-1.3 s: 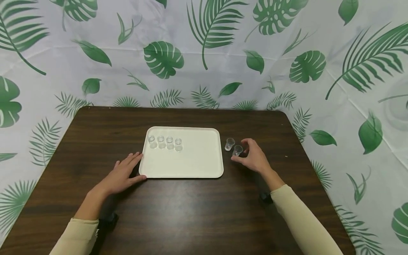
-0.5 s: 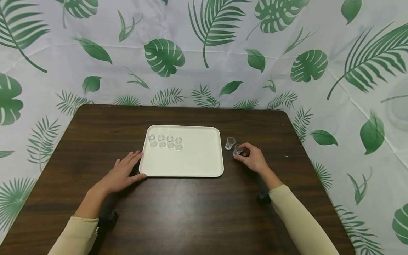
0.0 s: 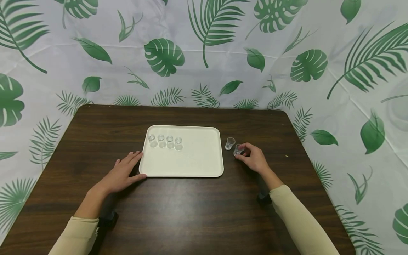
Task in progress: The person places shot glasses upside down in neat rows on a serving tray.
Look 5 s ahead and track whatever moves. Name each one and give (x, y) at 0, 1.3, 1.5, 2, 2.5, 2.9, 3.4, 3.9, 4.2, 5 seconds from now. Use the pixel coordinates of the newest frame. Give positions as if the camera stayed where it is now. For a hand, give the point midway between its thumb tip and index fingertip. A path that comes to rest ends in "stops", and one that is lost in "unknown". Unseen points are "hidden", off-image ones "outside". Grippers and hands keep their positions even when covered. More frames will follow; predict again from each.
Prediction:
clear shot glass: (238, 150) (246, 134) (239, 130) (217, 132) (198, 139) (190, 140) (187, 141) stops
right hand: (239, 152) (248, 136) (242, 133) (219, 133) (202, 138) (194, 139) (189, 141) (188, 142) (186, 143) (190, 136)

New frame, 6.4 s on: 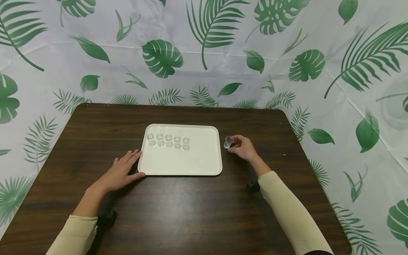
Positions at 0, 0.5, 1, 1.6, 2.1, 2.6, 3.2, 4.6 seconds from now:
clear shot glass: (228, 142) (228, 142) (229, 141) (220, 136) (205, 143) (197, 144) stops
right hand: (231, 145) (229, 145) (230, 144) (223, 139) (208, 143) (202, 144) (196, 147) unknown

